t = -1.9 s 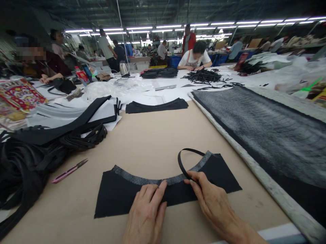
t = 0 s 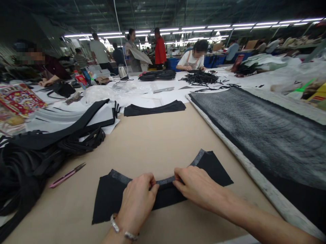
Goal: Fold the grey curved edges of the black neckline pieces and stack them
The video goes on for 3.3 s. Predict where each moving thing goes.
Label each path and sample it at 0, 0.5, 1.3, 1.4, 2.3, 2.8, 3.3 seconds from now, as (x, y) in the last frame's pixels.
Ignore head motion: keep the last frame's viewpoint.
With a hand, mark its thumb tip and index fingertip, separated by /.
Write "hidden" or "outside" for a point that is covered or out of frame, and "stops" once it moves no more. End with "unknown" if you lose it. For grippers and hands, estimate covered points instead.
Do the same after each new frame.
black neckline piece with grey curved edge: (166, 197) (165, 197) (165, 195) (166, 195) (176, 195) (181, 193) (180, 193)
narrow black fabric strip: (166, 186) (165, 186) (165, 185) (165, 185) (171, 183) (172, 184) (174, 182)
left hand: (155, 185)/(155, 190) (156, 184)/(155, 189) (155, 183)/(155, 190) (155, 183)/(155, 190) (153, 197)/(172, 187) (159, 201)/(176, 190) (156, 200)/(174, 185)
right hand: (178, 179)/(180, 184) (178, 179)/(179, 183) (176, 178)/(178, 183) (176, 178)/(178, 183) (180, 177)/(183, 177) (183, 177)/(184, 178) (184, 177)/(187, 174)

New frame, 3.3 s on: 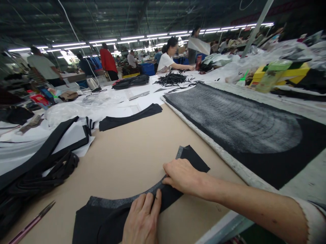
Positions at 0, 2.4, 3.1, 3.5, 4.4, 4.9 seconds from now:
black neckline piece with grey curved edge: (166, 197) (175, 188) (148, 208) (138, 213) (137, 213) (132, 218)
narrow black fabric strip: (159, 188) (165, 184) (145, 199) (139, 201) (140, 201) (124, 204)
right hand: (167, 179)/(170, 175) (182, 154)/(182, 154) (161, 196)/(148, 202) (159, 196)/(147, 204) (158, 201)/(146, 203) (137, 214)/(123, 209)

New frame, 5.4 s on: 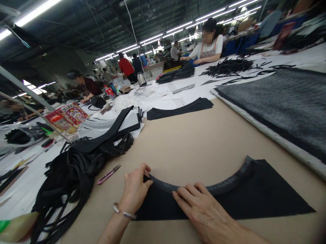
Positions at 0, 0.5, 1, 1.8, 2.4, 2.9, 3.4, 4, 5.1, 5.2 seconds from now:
left hand: (149, 181)/(150, 172) (146, 181)/(150, 175) (139, 180)/(147, 173) (144, 178)/(146, 178) (149, 179)/(146, 183) (147, 178)/(144, 182) (147, 175)/(144, 179) (147, 175)/(144, 178) (141, 185)/(150, 181) (140, 180)/(147, 175)

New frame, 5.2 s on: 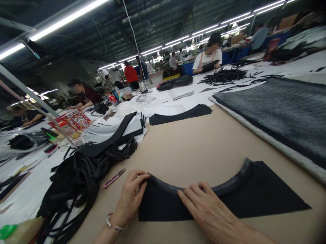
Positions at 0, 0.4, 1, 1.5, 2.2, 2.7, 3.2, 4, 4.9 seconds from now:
black neckline piece with grey curved edge: (182, 209) (212, 204) (206, 204) (206, 203) (204, 204) stops
narrow black fabric strip: (176, 193) (208, 195) hidden hidden hidden hidden hidden hidden hidden
left hand: (147, 181)/(153, 177) (145, 180)/(152, 167) (147, 184)/(149, 178) (148, 181)/(153, 179) (149, 179)/(156, 181) (143, 179)/(157, 178) (144, 186)/(157, 178) (141, 184)/(154, 175) (135, 179)/(148, 174)
right hand: (194, 206)/(179, 195) (169, 191)/(164, 185) (157, 182)/(155, 181) (157, 181)/(153, 179) (162, 183)/(155, 185) (162, 187)/(155, 184) (161, 189)/(156, 185) (162, 191)/(153, 178) (161, 195)/(151, 184)

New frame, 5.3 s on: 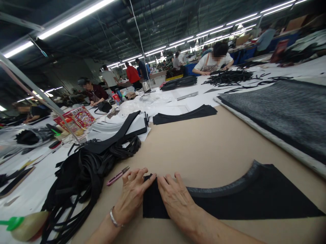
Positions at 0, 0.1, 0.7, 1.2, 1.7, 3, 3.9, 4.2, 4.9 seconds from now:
black neckline piece with grey curved edge: (209, 204) (209, 205) (228, 201) (231, 200) (230, 199) (209, 212) (208, 211) (203, 211) (197, 210)
left hand: (142, 180)/(156, 174) (143, 183)/(157, 177) (169, 188)/(175, 182) (170, 187)/(178, 192) (169, 189)/(180, 192) (169, 203)/(186, 191) (177, 218)/(193, 194) (173, 205)/(181, 190) (162, 200)/(169, 185)
right hand: (165, 197)/(157, 184) (165, 197)/(157, 184) (182, 192)/(176, 185) (186, 193)/(180, 192) (187, 193)/(181, 194) (205, 196)/(199, 203) (209, 203)/(201, 204) (209, 205)/(204, 208) (208, 201)/(197, 205)

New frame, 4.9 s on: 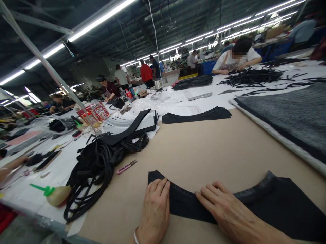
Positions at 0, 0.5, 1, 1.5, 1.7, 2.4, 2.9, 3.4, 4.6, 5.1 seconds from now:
black neckline piece with grey curved edge: (198, 209) (193, 212) (188, 205) (186, 217) (186, 225) (187, 232) (188, 228) (187, 231) (224, 212) hidden
left hand: (164, 194)/(172, 182) (150, 175)/(147, 167) (150, 177)/(148, 168) (149, 179)/(150, 182) (149, 183)/(151, 184) (150, 192)/(155, 196) (149, 191)/(150, 197) (148, 192)/(149, 197) (150, 197)/(150, 204) unknown
right hand: (210, 203)/(198, 205) (174, 183)/(173, 185) (159, 172)/(156, 174) (156, 176)/(153, 177) (152, 180)/(152, 184) (154, 188)/(156, 194) (160, 185)/(159, 191) (153, 192)/(152, 193) (152, 192)/(154, 196) unknown

